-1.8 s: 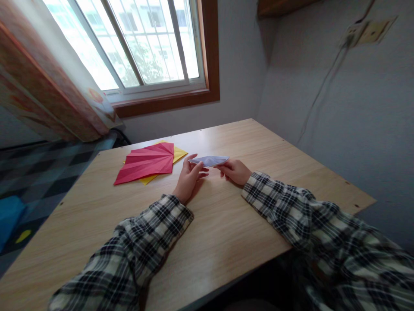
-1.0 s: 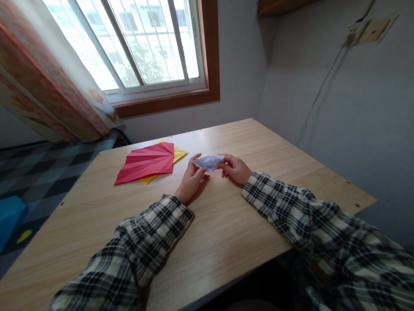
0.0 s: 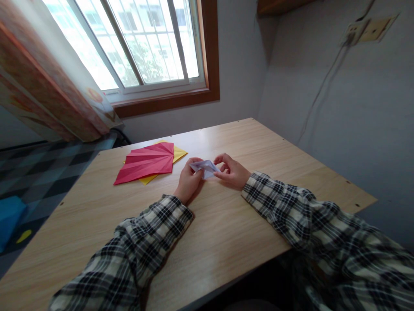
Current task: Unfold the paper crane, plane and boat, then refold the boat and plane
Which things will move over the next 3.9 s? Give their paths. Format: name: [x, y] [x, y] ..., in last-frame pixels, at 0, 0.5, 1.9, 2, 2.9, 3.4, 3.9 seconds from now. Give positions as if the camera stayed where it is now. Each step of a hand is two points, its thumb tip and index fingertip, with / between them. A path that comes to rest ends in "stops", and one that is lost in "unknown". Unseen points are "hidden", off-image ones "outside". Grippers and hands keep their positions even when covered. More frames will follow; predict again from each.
white paper boat: [207, 168] [207, 170] [212, 173] [213, 172] [212, 174] stops
left hand: [204, 170]/[202, 164] [202, 172]/[198, 162] [207, 174]/[211, 170] [208, 174]/[210, 171] [207, 177]/[210, 174] [209, 178]/[210, 175] [210, 176]/[211, 175]
right hand: [213, 175]/[214, 164] [216, 175]/[209, 167] [218, 177]/[209, 166] [217, 177]/[211, 166] [219, 173]/[215, 172] [215, 179]/[212, 176] [215, 179]/[211, 174]

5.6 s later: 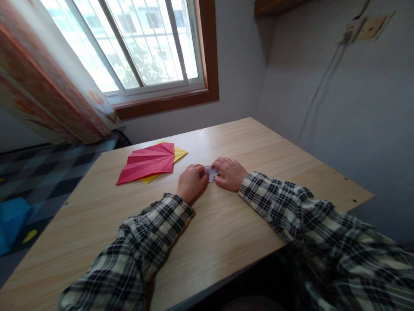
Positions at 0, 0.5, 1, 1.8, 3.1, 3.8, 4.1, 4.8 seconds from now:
white paper boat: [211, 174] [210, 172] [211, 167] [244, 138] [241, 142] stops
red creased paper sheet: [149, 162] [149, 162] [149, 162] [149, 162] [149, 162] [149, 162] [145, 163] [154, 152]
left hand: [206, 174]/[207, 176] [208, 173]/[208, 169] [196, 162]/[198, 157] [198, 167]/[200, 160] [179, 172]/[179, 167] [178, 173]/[174, 169] [179, 173]/[175, 169] [182, 168]/[172, 150]
right hand: [215, 176]/[212, 170] [214, 175]/[213, 169] [223, 168]/[221, 168] [254, 143]/[251, 141] [252, 145]/[246, 132] [230, 164]/[221, 165] [227, 171]/[216, 171] [225, 170]/[215, 169]

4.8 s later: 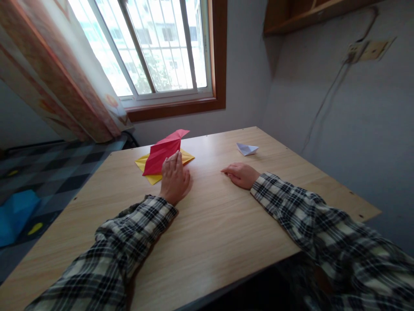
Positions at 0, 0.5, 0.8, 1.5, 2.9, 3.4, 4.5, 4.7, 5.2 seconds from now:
red creased paper sheet: [164, 153] [196, 160] [204, 166] [200, 172] [207, 167] [205, 161] [203, 170] [205, 170] [207, 171]
left hand: [189, 171]/[181, 152] [210, 186]/[213, 166] [217, 195]/[224, 179] [223, 201]/[230, 188] [187, 185]/[191, 177] [189, 180]/[193, 176] [186, 172]/[190, 171] stops
right hand: [230, 175]/[221, 174] [230, 174]/[223, 155] [229, 172]/[224, 162] [229, 173]/[226, 174] [234, 171]/[232, 168] [234, 166]/[237, 165] [233, 161]/[234, 163] stops

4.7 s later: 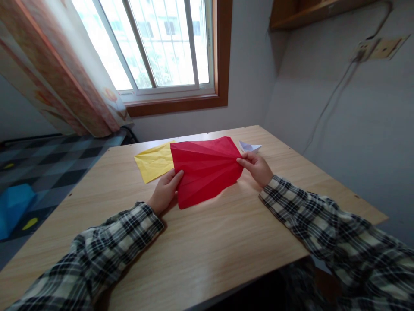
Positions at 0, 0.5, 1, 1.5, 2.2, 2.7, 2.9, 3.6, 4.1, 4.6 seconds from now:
red creased paper sheet: [206, 169] [208, 170] [213, 170] [216, 171] [216, 173] [217, 172] [214, 173] [208, 163] [206, 161] [209, 167]
left hand: [186, 171]/[191, 168] [187, 171]/[191, 169] [183, 173]/[183, 161] [186, 177]/[190, 173] [187, 181]/[194, 174] [189, 181]/[197, 177] [190, 182]/[194, 177] [183, 171]/[186, 177] [185, 172]/[184, 179] [185, 176]/[179, 186]
right hand: [236, 159]/[238, 163] [234, 161]/[236, 163] [234, 162]/[236, 163] [236, 160]/[236, 160] [237, 160]/[238, 161] [238, 160]/[239, 156] [238, 162]/[239, 157] [233, 165]/[234, 168] [234, 166]/[241, 174] [234, 167]/[237, 173]

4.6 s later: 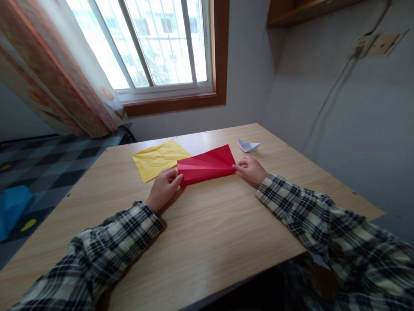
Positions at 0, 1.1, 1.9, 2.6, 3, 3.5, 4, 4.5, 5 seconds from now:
red creased paper sheet: [207, 166] [206, 170] [206, 171] [207, 172] [205, 172] stops
left hand: [183, 175]/[178, 185] [200, 195]/[209, 181] [201, 196]/[211, 187] [202, 197]/[210, 186] [202, 197]/[210, 187] [201, 197]/[210, 186] [202, 197]/[210, 187] [202, 196]/[207, 190] [202, 202]/[195, 196]
right hand: [232, 165]/[236, 171] [230, 174]/[236, 177] [230, 172]/[237, 177] [232, 172]/[235, 172] [223, 187]/[213, 183] [218, 197]/[210, 186] [216, 199]/[209, 186] [217, 189]/[215, 187] [218, 188]/[216, 188]

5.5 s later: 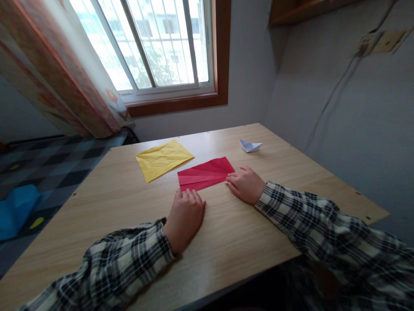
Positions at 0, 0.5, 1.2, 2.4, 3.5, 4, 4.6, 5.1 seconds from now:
red creased paper sheet: [206, 174] [206, 173] [206, 174] [206, 173] [207, 174] [212, 175] [229, 211] [225, 221]
left hand: [204, 201]/[196, 198] [204, 201]/[195, 198] [203, 202]/[194, 197] [204, 201]/[195, 198] [205, 201]/[206, 191] [165, 173]/[169, 157] [208, 200]/[219, 194] [221, 236]/[233, 212]
right hand: [226, 183]/[228, 185] [229, 180]/[235, 185] [234, 174]/[239, 174] [229, 176]/[224, 167] [235, 172]/[231, 170] [239, 168]/[237, 167] [235, 168]/[241, 175] [231, 176]/[233, 175]

